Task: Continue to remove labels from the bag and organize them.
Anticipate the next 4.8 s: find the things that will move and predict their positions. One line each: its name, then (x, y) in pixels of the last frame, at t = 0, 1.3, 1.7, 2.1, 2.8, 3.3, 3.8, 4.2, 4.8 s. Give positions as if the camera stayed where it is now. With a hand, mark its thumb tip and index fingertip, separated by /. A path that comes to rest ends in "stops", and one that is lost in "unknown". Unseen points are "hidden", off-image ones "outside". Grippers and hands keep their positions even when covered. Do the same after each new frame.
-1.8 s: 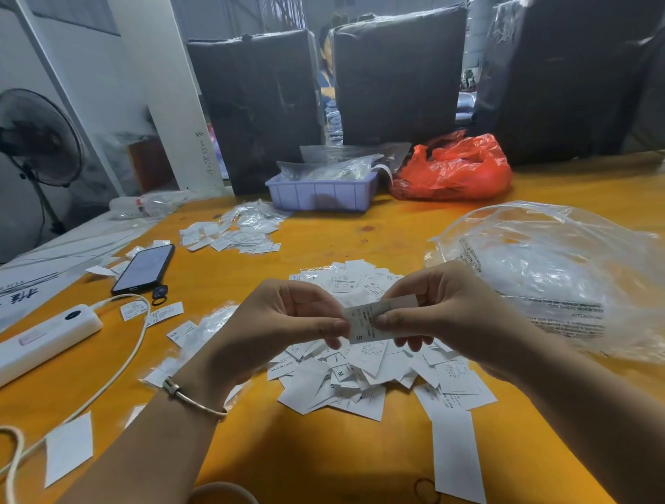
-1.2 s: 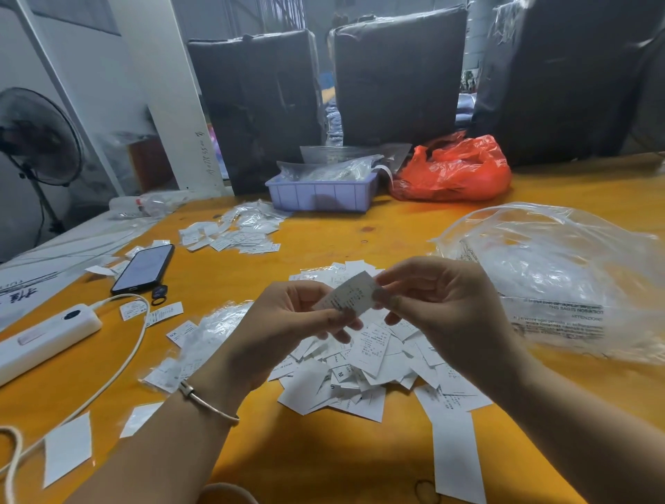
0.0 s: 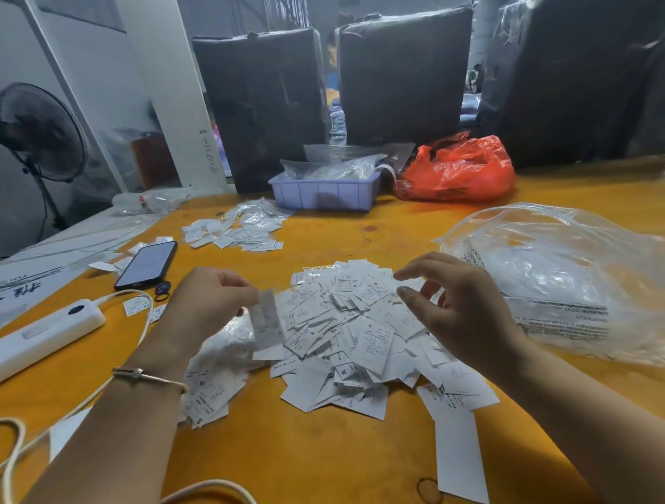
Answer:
white size S label: hidden hidden hidden hidden hidden (360, 350) (371, 343) (374, 290) (380, 275)
small clear plastic sleeve: hidden hidden (438, 261) (371, 323) (319, 319) (313, 325) (313, 313) (337, 320) (338, 311)
left hand: (256, 294)/(259, 299) (322, 316)/(323, 323) (344, 300)/(341, 289) (360, 330)/(364, 330) (327, 321)/(337, 304) (334, 311)/(328, 319) (341, 326)/(337, 311) (349, 316)/(351, 308) (346, 312)/(346, 300)
right hand: (398, 288)/(392, 276) (517, 274)/(498, 263) (441, 249)/(448, 226) (376, 309)/(372, 285) (357, 356)/(378, 343) (358, 383)/(347, 317) (359, 352)/(359, 328) (394, 283)/(399, 293) (402, 267)/(402, 276)

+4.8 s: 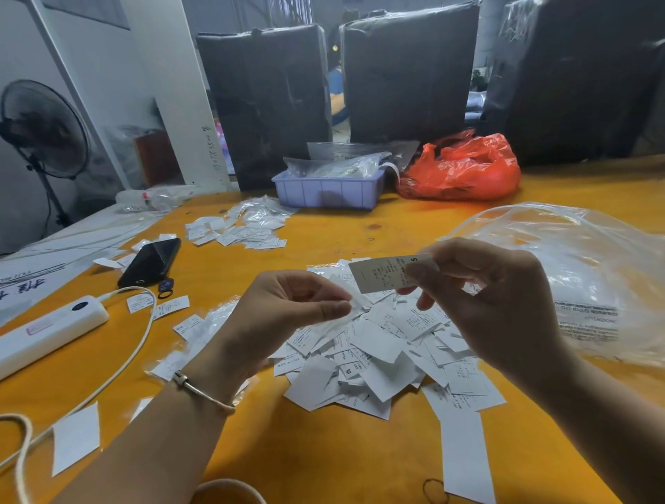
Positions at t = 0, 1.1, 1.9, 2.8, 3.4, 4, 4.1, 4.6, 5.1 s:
white size S label: (387, 273) (390, 276) (374, 279) (401, 245) (392, 276) (382, 310) (384, 308) (360, 327) (341, 318)
small clear plastic sleeve: (343, 310) (344, 311) (338, 299) (352, 321) (348, 320) (350, 332) (350, 333) (353, 329) (341, 318)
left hand: (352, 311)/(351, 299) (351, 308)/(353, 291) (357, 302)/(351, 287) (361, 312)/(360, 299) (354, 311)/(354, 302) (359, 324)/(364, 322) (362, 321)/(366, 324) (362, 301)/(372, 315) (353, 283)/(363, 297)
right hand: (409, 266)/(409, 275) (408, 270)/(408, 282) (382, 299)/(371, 288) (422, 265)/(409, 249) (425, 283)/(403, 283) (419, 309)/(396, 320) (416, 308)/(393, 319) (387, 328)/(378, 319) (364, 312)/(355, 299)

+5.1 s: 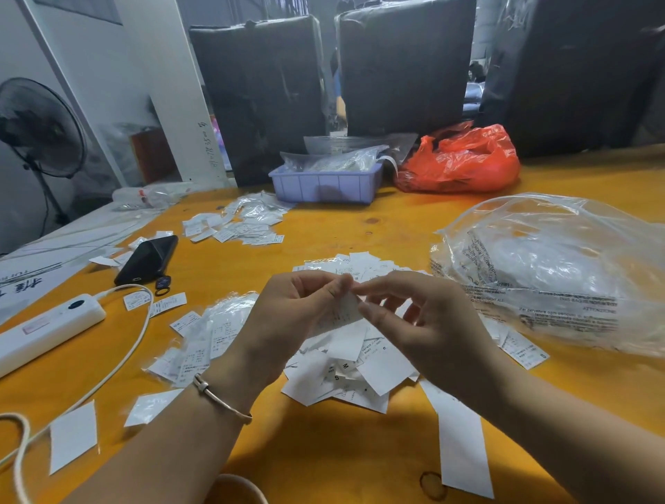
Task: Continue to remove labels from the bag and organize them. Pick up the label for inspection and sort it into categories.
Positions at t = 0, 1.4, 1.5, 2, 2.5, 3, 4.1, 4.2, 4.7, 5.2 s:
white size S label: (338, 312) (335, 333) (306, 317) (242, 331) hidden hidden hidden hidden hidden hidden
small clear plastic sleeve: (338, 312) (336, 331) (307, 316) (242, 331) hidden hidden hidden hidden hidden hidden
white size XS label: (348, 340) (348, 340) (348, 340) (343, 349) (347, 335) (334, 304) (343, 313) (344, 313) (345, 314) (339, 311)
left hand: (348, 277)/(360, 291) (345, 305)/(347, 292) (320, 291)/(317, 281) (251, 306)/(257, 306) (359, 341)/(358, 323) (329, 306)/(333, 302) (342, 322)/(348, 310) stops
right hand: (360, 305)/(351, 293) (360, 309)/(361, 319) (364, 317)/(367, 311) (333, 376)/(336, 343) (345, 342)/(351, 345) (492, 252)/(485, 243) (533, 260)/(522, 264) (519, 261)/(521, 253) (517, 269)/(523, 258) (534, 242)/(521, 240)

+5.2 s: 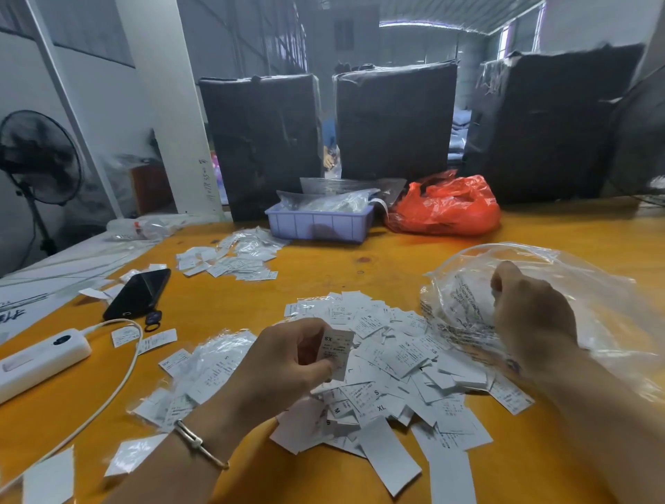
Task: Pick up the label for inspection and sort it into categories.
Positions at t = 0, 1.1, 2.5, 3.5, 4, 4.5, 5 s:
white size XS label: (334, 353) (339, 331) (373, 343) (401, 297) (382, 311) (375, 329) (367, 338)
small clear plastic sleeve: hidden (384, 315) (358, 330) (348, 356) (354, 363) (359, 357) (363, 348)
left hand: (332, 363)/(340, 353) (341, 341)/(353, 317) (351, 344)/(349, 302) (364, 358)/(363, 355) (368, 362)/(366, 360) (370, 357)/(369, 363) (368, 353)/(376, 353)
right hand: (516, 289)/(504, 286) (400, 322)/(388, 325) (373, 343)/(357, 342) (396, 313)/(405, 252) (379, 325)/(388, 264) (379, 331)/(368, 288) (383, 323)/(373, 287)

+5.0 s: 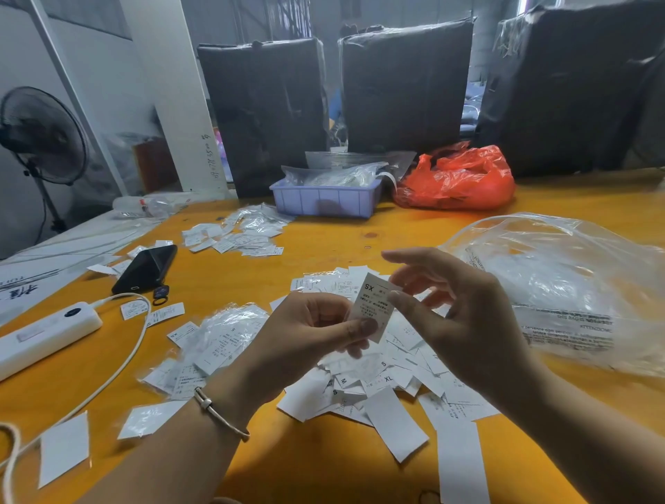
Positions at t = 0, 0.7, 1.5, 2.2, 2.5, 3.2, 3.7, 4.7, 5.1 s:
white size XS label: (373, 308) (356, 329) (373, 299) (358, 314) (259, 323) hidden hidden hidden hidden
small clear plastic sleeve: (369, 318) (356, 329) (373, 299) (358, 314) (259, 323) hidden hidden hidden hidden
small clear plastic sleeve: hidden hidden hidden hidden hidden hidden (360, 324) (355, 331) (361, 347)
left hand: (374, 323)/(382, 323) (367, 306)/(369, 312) (366, 316)/(359, 315) (356, 311)/(348, 313) (246, 319)/(252, 321) (251, 298)/(246, 291) (372, 310)/(366, 312) (377, 347)/(377, 342) (364, 369)/(369, 355)
right hand: (390, 293)/(380, 255) (361, 335)/(364, 263) (390, 295)/(393, 278) (379, 306)/(375, 295) (474, 267)/(468, 257) (519, 257)/(515, 264) (367, 344)/(363, 313) (387, 341)/(379, 314) (368, 338)/(371, 316)

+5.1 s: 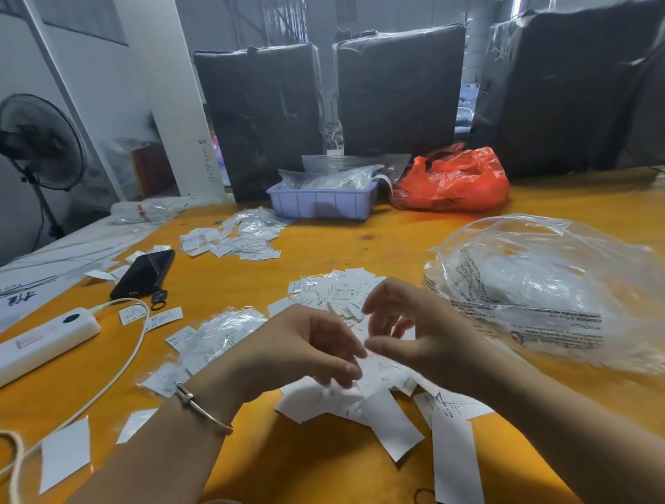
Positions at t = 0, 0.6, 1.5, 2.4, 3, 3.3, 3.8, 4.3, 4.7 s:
small clear plastic sleeve: (356, 348) (325, 295) (325, 340) (329, 329) (349, 332) (361, 322) (356, 323) stops
white size S label: hidden hidden (353, 352) (394, 316) (379, 297) (365, 306) (417, 249) (393, 270) (388, 275)
left hand: (360, 370)/(365, 356) (327, 303)/(319, 300) (329, 325)/(324, 323) (336, 318)/(331, 318) (352, 321)/(352, 322) (347, 312)/(358, 313) (361, 326)/(358, 316) (357, 325)/(354, 311) (356, 324)/(350, 309)
right hand: (363, 339)/(365, 318) (348, 372)/(380, 364) (340, 381)/(374, 367) (405, 306)/(410, 297) (393, 295)/(397, 277) (376, 324)/(376, 295) (419, 258)/(412, 260) (402, 281)/(386, 280) (398, 286)/(384, 286)

